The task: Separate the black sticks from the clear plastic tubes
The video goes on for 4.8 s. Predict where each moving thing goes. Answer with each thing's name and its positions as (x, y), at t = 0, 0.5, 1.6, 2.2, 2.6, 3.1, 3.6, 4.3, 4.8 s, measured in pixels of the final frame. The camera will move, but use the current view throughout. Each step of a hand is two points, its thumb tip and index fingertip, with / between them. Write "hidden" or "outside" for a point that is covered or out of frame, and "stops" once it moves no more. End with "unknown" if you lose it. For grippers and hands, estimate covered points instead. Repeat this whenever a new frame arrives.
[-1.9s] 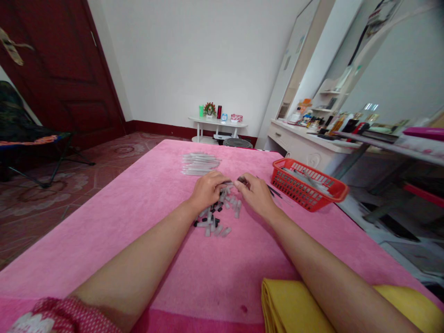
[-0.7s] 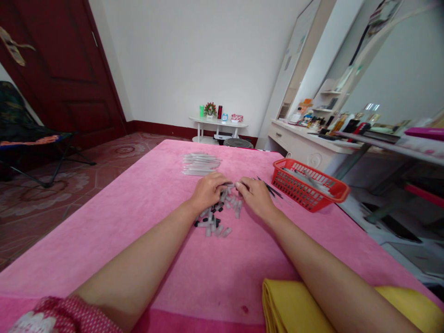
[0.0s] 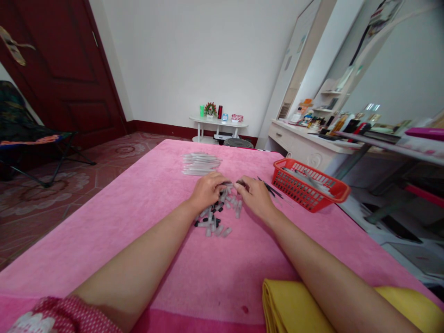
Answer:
clear plastic pen tube: (222, 184) (222, 185) (221, 187) (222, 187) (221, 188) (221, 186) (218, 185) (211, 174) (206, 171)
left hand: (225, 186)/(232, 184) (225, 187)/(232, 185) (226, 189)/(232, 189) (225, 190)/(231, 190) (225, 190)/(231, 190) (224, 189)/(230, 189) (220, 187)/(227, 186) (216, 175)/(217, 170) (208, 164)/(201, 163)
right hand: (237, 184)/(238, 190) (237, 185)/(239, 193) (235, 188)/(238, 197) (235, 190)/(238, 197) (235, 189)/(238, 197) (235, 189)/(238, 197) (233, 199)/(234, 201) (228, 207)/(231, 204) (229, 205)/(232, 204)

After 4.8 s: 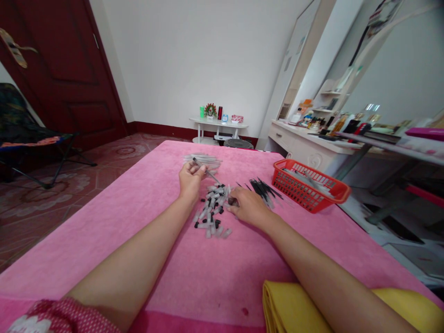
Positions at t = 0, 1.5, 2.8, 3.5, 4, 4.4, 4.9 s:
clear plastic pen tube: (206, 172) (227, 174) hidden (312, 170) (306, 166) hidden hidden
translucent pen cap: (230, 203) (246, 177) hidden hidden hidden hidden hidden
left hand: (208, 165)/(201, 164) (220, 171)/(211, 171) (203, 180)/(205, 171) (202, 180)/(204, 174) (204, 181)/(205, 176) (203, 182)/(204, 166) (208, 181)/(206, 172)
right hand: (229, 206)/(232, 205) (247, 179)/(243, 178) unknown

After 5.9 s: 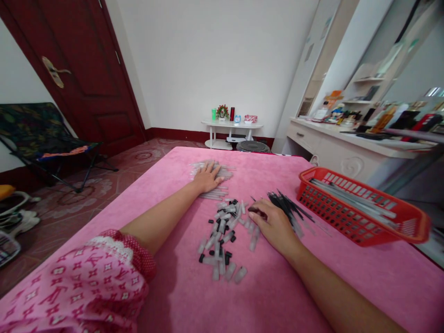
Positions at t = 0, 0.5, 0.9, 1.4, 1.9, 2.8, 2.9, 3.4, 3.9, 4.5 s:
bunch of clear plastic tubes: (212, 179) (211, 180) (209, 183) (210, 184) (209, 187) (204, 188) stops
thin black refill stick: hidden hidden hidden hidden hidden hidden hidden (260, 206) (263, 200) (252, 201)
left hand: (224, 177)/(220, 166) (218, 180)/(218, 175) (213, 160)/(206, 154) (222, 165)/(216, 162) (222, 175)/(214, 172) (204, 196)/(205, 194) (202, 203)/(203, 201) (198, 197)/(201, 196) (213, 189)/(219, 185) unknown
right hand: (252, 213)/(248, 215) (252, 213)/(249, 215) (252, 213)/(248, 215) (251, 213)/(248, 215) (251, 213)/(248, 216) (252, 211)/(250, 216) (253, 211)/(250, 215) (267, 204)/(264, 204) (267, 205)/(267, 203) (259, 205)/(258, 206)

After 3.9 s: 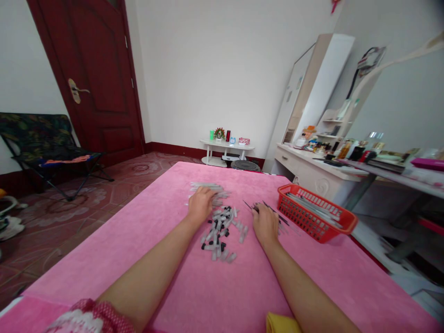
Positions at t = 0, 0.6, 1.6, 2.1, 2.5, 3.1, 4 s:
clear plastic pen tube: (206, 195) hidden (198, 192) (204, 196) (216, 202) (221, 206) (222, 208)
thin black refill stick: (251, 208) (242, 207) hidden hidden hidden hidden hidden
small black pen end plug: hidden hidden hidden (224, 234) (234, 217) (241, 209) (241, 210)
right hand: (254, 211)/(254, 210) (248, 210)/(247, 211) (233, 222)/(234, 222) (226, 235)/(227, 232) (234, 218)/(234, 215) (241, 210)/(242, 208) (242, 212)/(241, 209)

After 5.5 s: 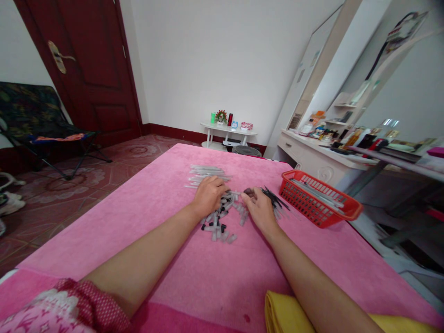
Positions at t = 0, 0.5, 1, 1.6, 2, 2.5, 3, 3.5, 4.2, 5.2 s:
clear plastic pen tube: (226, 193) (226, 193) (226, 193) (225, 193) (225, 193) (224, 191) (225, 191) (227, 191) (220, 179) (223, 181)
translucent pen cap: hidden hidden hidden hidden hidden (242, 218) (252, 192) (250, 193) (250, 191) (245, 192)
small black pen end plug: (242, 195) (243, 196) (242, 195) (243, 196) (242, 195) (240, 193) (241, 193) (242, 192) (212, 166) (203, 171)
left hand: (222, 193)/(230, 191) (223, 193)/(230, 192) (223, 193)/(230, 192) (223, 194)/(230, 192) (222, 194)/(231, 192) (220, 191)/(227, 190) (221, 192)/(228, 190) (223, 193)/(229, 191) (223, 182)/(223, 179) (225, 177)/(218, 178)
right hand: (244, 193)/(244, 199) (245, 194)/(245, 203) (243, 194)/(245, 204) (244, 195)/(246, 205) (242, 194)/(246, 208) (246, 221)/(241, 219) (254, 191)/(253, 188) (249, 193)/(251, 191) (250, 190)/(251, 189) (245, 192)/(246, 191)

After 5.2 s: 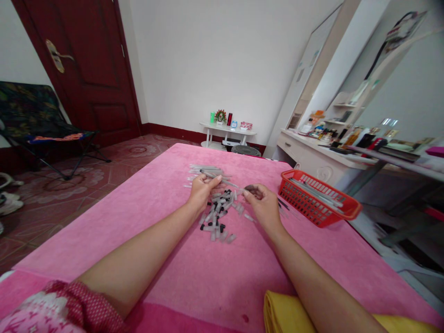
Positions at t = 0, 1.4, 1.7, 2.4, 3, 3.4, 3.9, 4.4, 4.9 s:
clear plastic pen tube: (222, 180) (226, 186) (226, 186) (311, 179) hidden hidden hidden hidden hidden
clear plastic pen tube: hidden hidden hidden hidden (209, 188) (209, 185) (211, 185) (213, 186) (221, 192)
thin black refill stick: hidden hidden hidden (255, 198) (255, 198) (255, 198) (256, 198) (243, 195) (242, 197)
small black pen end plug: (202, 171) (208, 173) (211, 174) hidden hidden hidden hidden hidden hidden
left hand: (224, 177)/(217, 178) (232, 187)/(222, 183) (236, 188)/(227, 186) (216, 183)/(218, 182) (206, 191)/(208, 189) (205, 186)/(209, 185) (214, 188)/(219, 186) (217, 189)/(223, 187) (222, 193)/(226, 192)
right hand: (244, 191)/(245, 190) (244, 200)/(248, 200) (238, 198)/(240, 200) (316, 182)/(317, 177) (251, 211)/(251, 212) (254, 206)/(256, 208) (260, 206)/(262, 204) (254, 200)/(252, 199) (254, 200)/(250, 200)

